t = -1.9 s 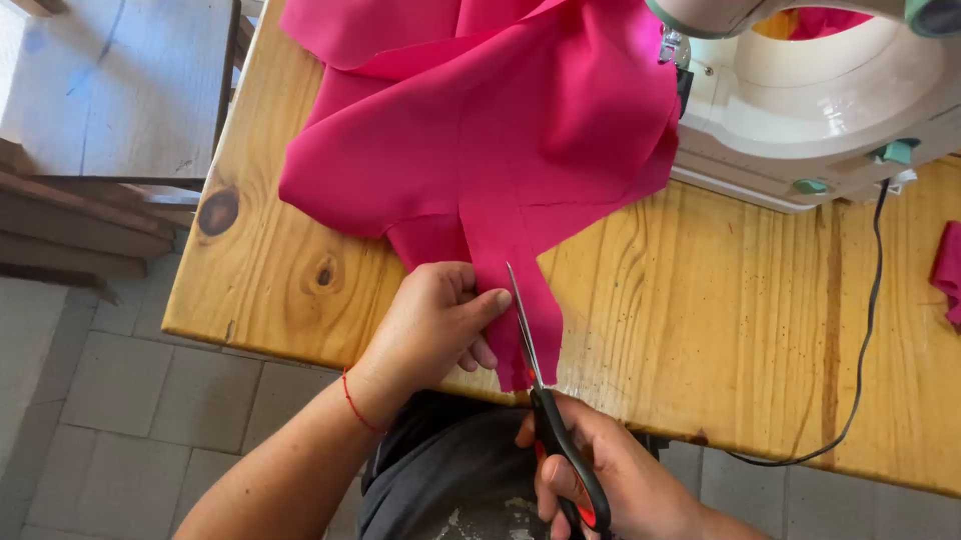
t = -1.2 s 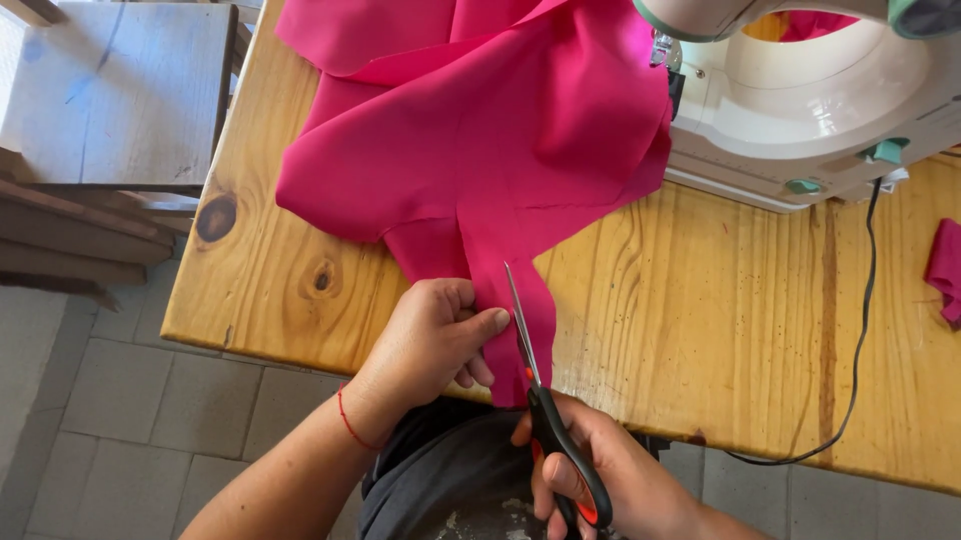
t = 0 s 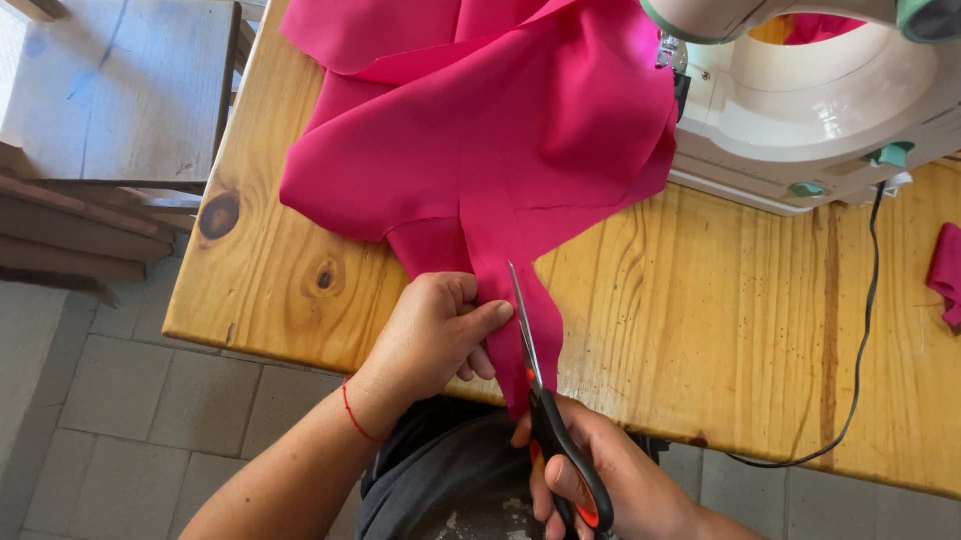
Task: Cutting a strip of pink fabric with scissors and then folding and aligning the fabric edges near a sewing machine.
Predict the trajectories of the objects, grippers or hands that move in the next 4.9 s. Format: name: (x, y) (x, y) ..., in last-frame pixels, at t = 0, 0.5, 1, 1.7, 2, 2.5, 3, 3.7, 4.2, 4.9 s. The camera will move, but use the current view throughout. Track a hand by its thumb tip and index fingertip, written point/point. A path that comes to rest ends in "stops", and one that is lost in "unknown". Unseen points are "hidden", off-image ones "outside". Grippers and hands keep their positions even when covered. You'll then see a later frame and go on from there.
left hand: (510, 308)/(469, 330) (509, 309)/(470, 329) (514, 328)/(480, 345) (501, 294)/(492, 312) (506, 303)/(489, 326) (507, 308)/(473, 328) (509, 313)/(470, 329) (511, 323)/(471, 337) (511, 336)/(476, 347) (512, 282)/(483, 303)

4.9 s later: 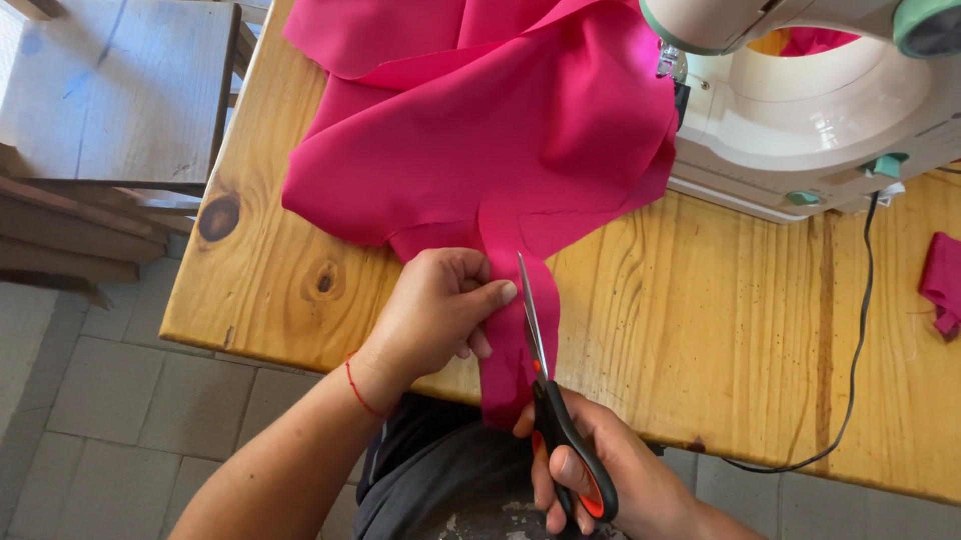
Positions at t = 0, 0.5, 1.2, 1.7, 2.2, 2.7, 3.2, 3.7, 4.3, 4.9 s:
black and red scissors: (548, 393) (546, 393) (548, 392) (550, 387) (548, 388) (546, 376) (555, 357) (557, 341) (560, 335) (569, 297)
long pink fabric strip: (517, 321) (515, 322) (513, 320) (517, 319) (513, 323) (508, 312) (515, 304) (517, 302) (515, 300) (522, 291)
left hand: (513, 287)/(484, 309) (517, 300)/(482, 321) (515, 315)/(480, 331) (514, 323)/(484, 338) (512, 280)/(479, 303) (514, 279)/(480, 303) (520, 257)/(481, 281) (523, 269)/(487, 289) (521, 228)/(502, 253) (531, 205)/(500, 226)
right hand: (555, 451)/(519, 435) (554, 451)/(522, 437) (554, 450)/(525, 435) (554, 443)/(525, 430) (555, 449)/(521, 432) (544, 435)/(529, 420) (554, 422)/(532, 397) (558, 405)/(534, 383) (561, 398)/(535, 373) (564, 363)/(542, 340)

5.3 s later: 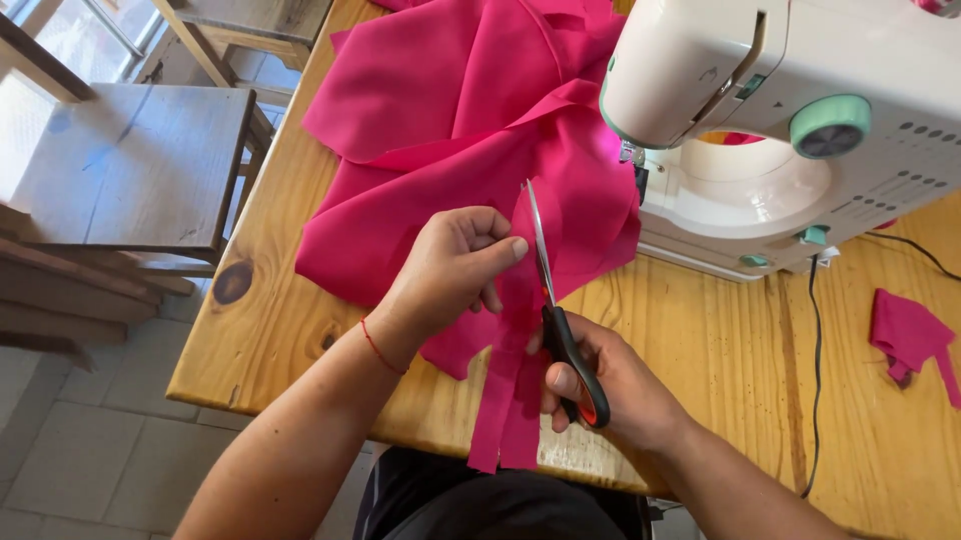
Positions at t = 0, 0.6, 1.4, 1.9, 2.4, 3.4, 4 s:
black and red scissors: (556, 316) (554, 317) (559, 311) (562, 307) (589, 297) (695, 326) (705, 326)
pink fabric offcut strip: hidden hidden hidden hidden (503, 323) (440, 264) (580, 352)
left hand: (523, 246)/(507, 264) (526, 234)/(515, 257) (528, 238)/(512, 261) (529, 243)/(512, 265) (495, 218)/(495, 221) (507, 362)/(488, 367) (564, 327)/(567, 340)
right hand: (547, 373)/(534, 358) (539, 371)/(534, 356) (547, 370)/(537, 347) (547, 364)/(542, 345) (556, 365)/(568, 321) (739, 374)/(729, 314) (575, 379)/(581, 328)

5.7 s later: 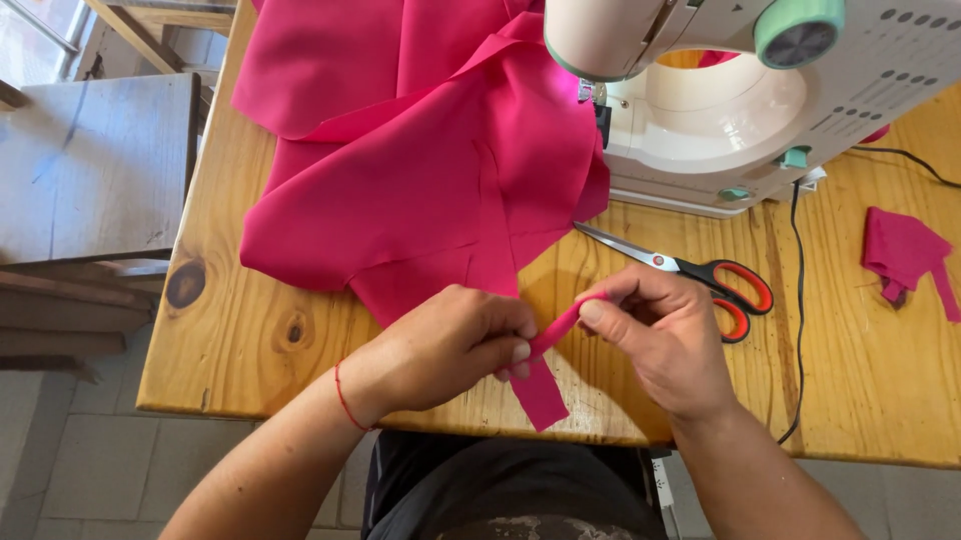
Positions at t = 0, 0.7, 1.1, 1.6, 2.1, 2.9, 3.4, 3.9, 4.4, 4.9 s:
black and red scissors: (679, 268) (679, 268) (679, 268) (679, 268) (679, 268) (679, 268) (679, 268) (688, 256) (837, 256) (854, 260)
long pink fabric strip: (494, 262) (503, 294) (570, 320) (622, 309) (636, 347) (603, 306) (602, 314) (647, 290) (618, 294) (561, 159)
pink fabric offcut strip: (553, 333) (703, 264) (796, 221) stops
left hand: (524, 348)/(525, 356) (504, 394)/(529, 394) (547, 325)/(549, 320) (587, 305)/(589, 313) (589, 297)/(571, 293) (514, 272)/(491, 256) (532, 288)/(535, 255) (572, 321)/(558, 320) (551, 283)/(548, 283) (508, 130)/(505, 136)

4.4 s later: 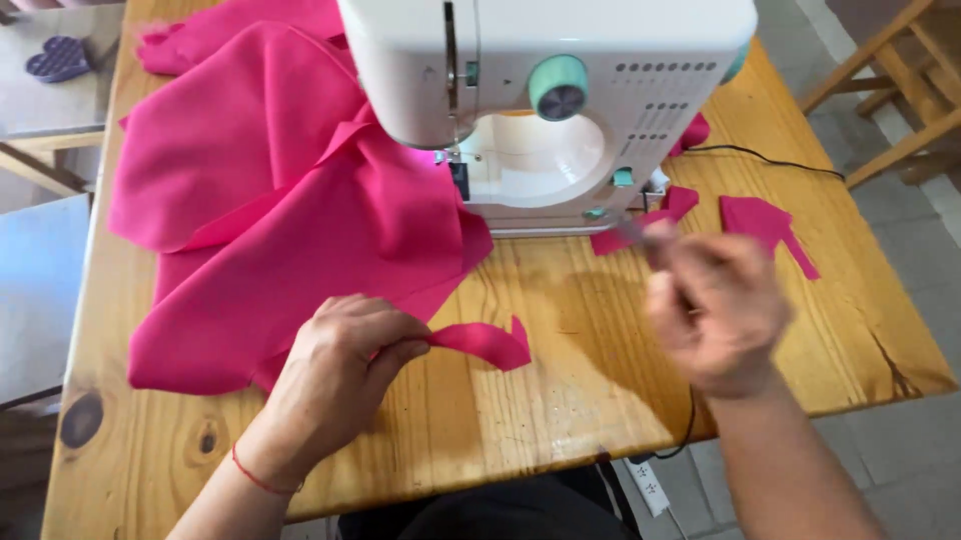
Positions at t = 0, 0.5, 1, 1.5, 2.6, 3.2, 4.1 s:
black and red scissors: (661, 258) (713, 245) (724, 286) stops
long pink fabric strip: (478, 341) (392, 234) (392, 234) (392, 234) (452, 386) (447, 379) (429, 403)
large pink fabric piece: (293, 218) (295, 230) (307, 226) (300, 261) (254, 281) stops
white sewing machine: (541, 93) (541, 93) (552, 77) (554, 131) (560, 176) stops
left hand: (426, 342)/(425, 342) (351, 214)/(351, 219) (395, 161)/(416, 152) (385, 215)/(408, 208) (390, 395)/(378, 396) (381, 368)/(368, 382) (435, 418)/(433, 398)
right hand: (658, 264)/(665, 232) (718, 245)/(718, 218) (602, 161)/(648, 105) (614, 196)/(655, 145) (458, 408)/(454, 378) (478, 384)/(476, 387) (439, 414)/(445, 411)

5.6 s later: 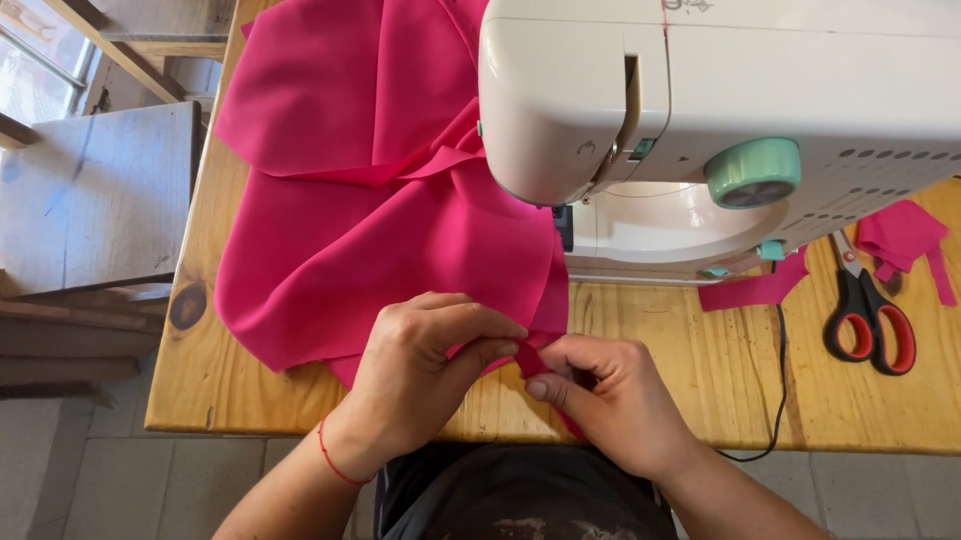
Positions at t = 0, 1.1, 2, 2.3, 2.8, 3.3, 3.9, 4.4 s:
long pink fabric strip: (532, 360) (564, 334) (582, 392) (585, 392) (606, 370) (574, 334) (553, 337) (551, 333)
large pink fabric piece: (390, 192) (392, 202) (400, 209) (402, 213) (396, 208) stops
left hand: (515, 342)/(522, 338) (399, 325)/(402, 325) (486, 419)/(469, 393) (504, 380)/(527, 345) (477, 365)/(491, 343) (531, 354)/(533, 317) (547, 333)/(539, 325) (534, 317)/(544, 305)
right hand: (527, 378)/(549, 394) (554, 345)/(559, 343) (557, 371)/(556, 376) (558, 370)/(564, 380) (584, 345)/(574, 343) (557, 353)/(562, 350) (545, 357)/(547, 355) (545, 351)/(551, 342)

